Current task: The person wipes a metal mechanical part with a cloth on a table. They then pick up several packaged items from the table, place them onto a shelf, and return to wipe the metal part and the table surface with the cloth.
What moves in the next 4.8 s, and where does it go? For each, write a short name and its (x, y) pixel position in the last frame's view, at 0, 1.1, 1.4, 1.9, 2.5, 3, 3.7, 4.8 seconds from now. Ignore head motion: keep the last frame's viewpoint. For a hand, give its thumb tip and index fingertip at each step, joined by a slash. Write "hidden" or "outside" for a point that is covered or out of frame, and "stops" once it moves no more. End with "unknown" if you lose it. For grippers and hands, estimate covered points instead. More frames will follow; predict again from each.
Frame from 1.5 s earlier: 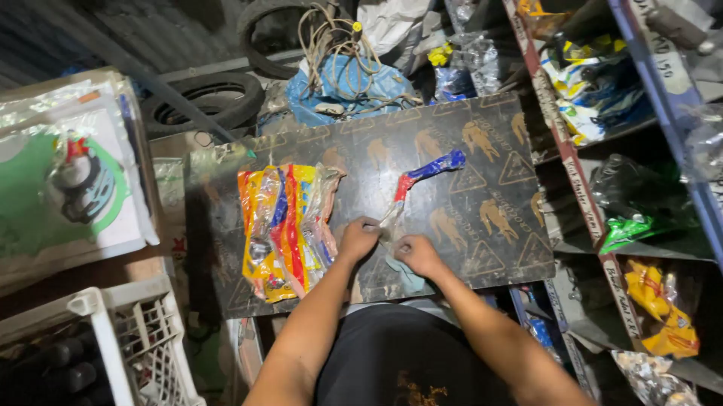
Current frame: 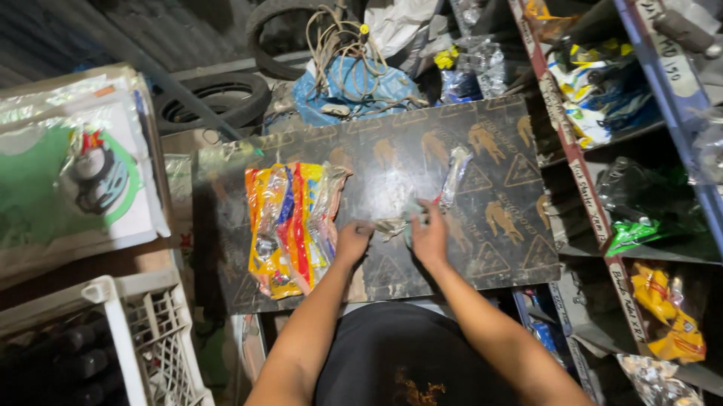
metal lever in blue, red and clear wrapper: (433, 206) (435, 207) (438, 208) (438, 208) (438, 205) (379, 206) (324, 218) outside
grey-green cloth: (415, 217) (420, 246) (431, 240) (422, 230) (436, 229) (388, 229) (348, 235) (383, 261)
left hand: (373, 227)/(370, 228) (377, 241)/(369, 231) (401, 244)/(397, 238) (401, 240)/(397, 235) (427, 239)/(417, 218) (377, 231)/(366, 220) (324, 249)/(320, 231) (363, 245)/(353, 226)
right hand: (413, 217)/(418, 201) (420, 228)/(425, 227) (446, 224)/(447, 222) (428, 230)/(421, 226) (449, 210)/(448, 206) (387, 211)/(380, 207) (343, 242)/(340, 241) (397, 250)/(393, 244)

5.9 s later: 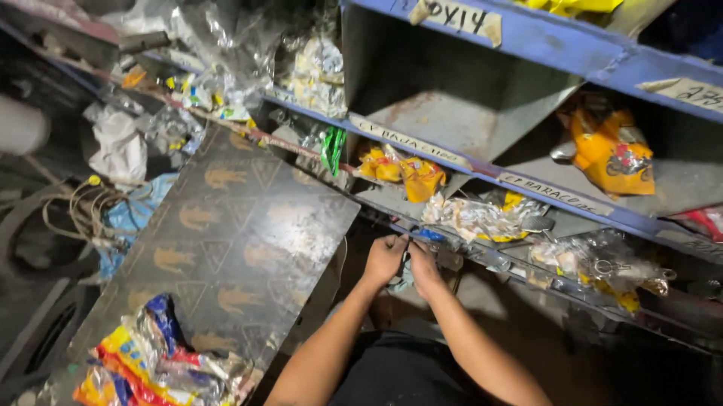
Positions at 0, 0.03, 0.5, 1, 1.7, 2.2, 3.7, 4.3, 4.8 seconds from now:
grey-green cloth: (402, 274) (400, 275) (384, 260) (346, 280) (284, 298) stops
bundle of red, yellow and blue packaged parts: (158, 363) (158, 363) (158, 363) (158, 363) (158, 363) outside outside (200, 327) (342, 259)
left hand: (406, 239)/(404, 256) (403, 239)/(402, 256) (378, 236)/(382, 237) (323, 266)/(318, 261) (259, 387)/(258, 381) outside (198, 357)/(188, 360) (278, 267)/(265, 242) (364, 219)/(359, 187)
right hand: (403, 231)/(398, 234) (402, 232)/(397, 235) (386, 232)/(383, 227) (348, 276)/(348, 265) (269, 344)/(259, 332) outside/(234, 364) (209, 382)/(215, 363) (289, 304)/(313, 288) (364, 255)/(389, 244)

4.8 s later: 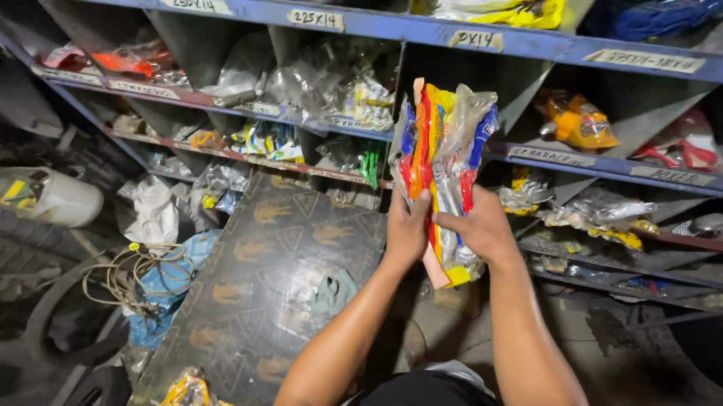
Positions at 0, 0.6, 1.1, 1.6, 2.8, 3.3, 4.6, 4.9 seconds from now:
bundle of red, yellow and blue packaged parts: (443, 175) (451, 148) (461, 150) (451, 150) (455, 139) (460, 140) (463, 118) (460, 113)
left hand: (428, 193)/(418, 175) (441, 147)/(433, 144) (481, 149)/(441, 138) (473, 180)/(459, 163) (467, 163)/(441, 140) (471, 163)/(434, 139) (478, 133)/(458, 118) (465, 121)/(443, 104)
right hand: (430, 220)/(448, 213) (447, 172)/(455, 168) (473, 155)/(500, 142) (462, 144)/(472, 127) (496, 152)/(496, 141) (490, 187)/(500, 151) (490, 135)/(500, 124) (471, 141)/(487, 114)

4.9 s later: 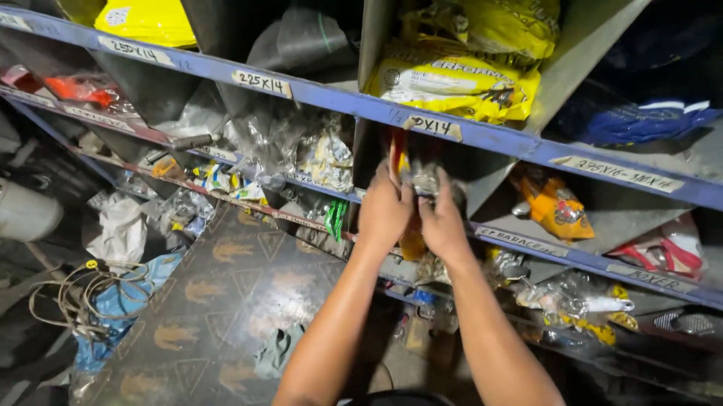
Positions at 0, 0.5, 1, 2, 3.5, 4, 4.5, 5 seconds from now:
bundle of red, yellow and blue packaged parts: (412, 167) (423, 166) (416, 162) hidden hidden hidden (423, 124) (423, 124)
bunch of yellow packaged parts: outside outside outside outside outside outside (264, 378) (465, 287)
left hand: (410, 184)/(389, 160) (410, 212)/(405, 180) (399, 208)/(406, 181) outside outside outside (303, 376)/(292, 354) (459, 303)/(440, 275)
right hand: (419, 202)/(441, 170) (415, 220)/(434, 185) (412, 223)/(418, 189) outside outside outside (300, 399)/(318, 364) (450, 317)/(458, 306)

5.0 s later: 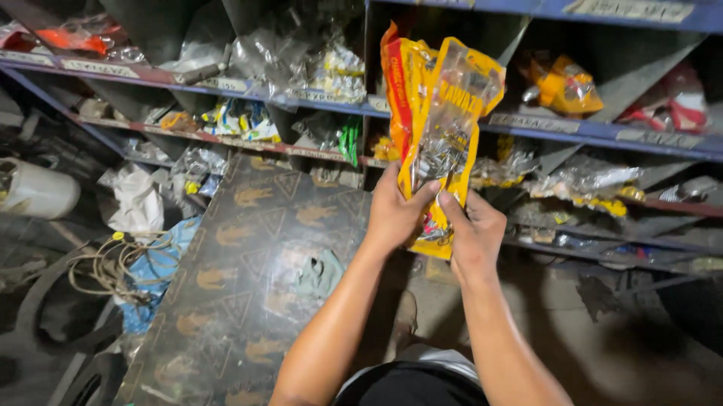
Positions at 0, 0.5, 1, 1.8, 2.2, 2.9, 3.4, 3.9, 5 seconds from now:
bunch of yellow packaged parts: (438, 141) (449, 71) (459, 28) (459, 25) (463, 39) (460, 36) (467, 29) (462, 34) (444, 50)
left hand: (443, 187)/(425, 170) (440, 114)/(425, 100) (460, 38)/(451, 41) (460, 40)/(455, 49) (465, 35)/(460, 37) (468, 51)/(462, 37) (465, 74)/(468, 29) (465, 80)/(466, 49) (439, 109)/(439, 57)
right hand: (436, 196)/(442, 188) (443, 123)/(446, 119) (471, 38)/(467, 47) (461, 74)/(487, 61) (463, 65)/(496, 42) (474, 57)/(483, 53) (476, 79)/(479, 49) (467, 84)/(473, 55) (439, 104)/(445, 69)

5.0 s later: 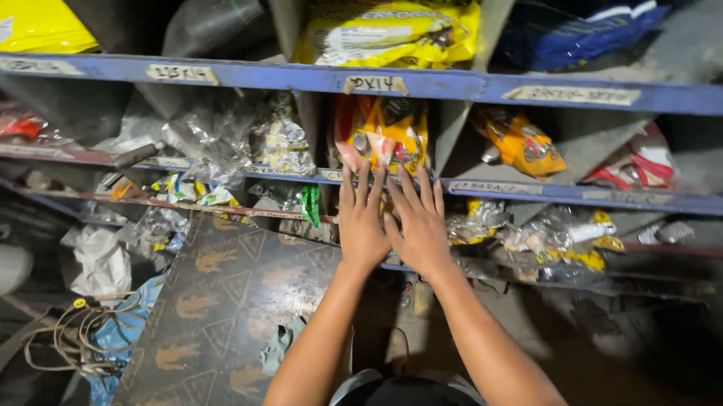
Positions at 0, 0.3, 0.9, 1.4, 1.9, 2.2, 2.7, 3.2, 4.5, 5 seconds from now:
orange and clear packets of metal parts: (520, 142) (520, 142) (520, 142) (539, 139) (538, 128) (541, 125) (572, 149) (558, 169) (530, 190) (538, 187)
left hand: (390, 215)/(382, 169) (407, 267)/(411, 243) (490, 209)/(515, 204) (515, 171)/(500, 151) (529, 159)/(519, 135) (536, 171)/(533, 131) (567, 196)/(590, 158) (540, 181)/(525, 187) (534, 220)/(510, 226) (523, 261)/(501, 271)
right hand: (388, 215)/(390, 179) (404, 265)/(411, 243) (538, 187)/(570, 158) (534, 171)/(562, 139) (525, 158)/(556, 141) (531, 150)/(556, 139) (562, 192)/(583, 163) (574, 203)/(571, 196) (497, 246)/(513, 224) (498, 290)/(515, 261)

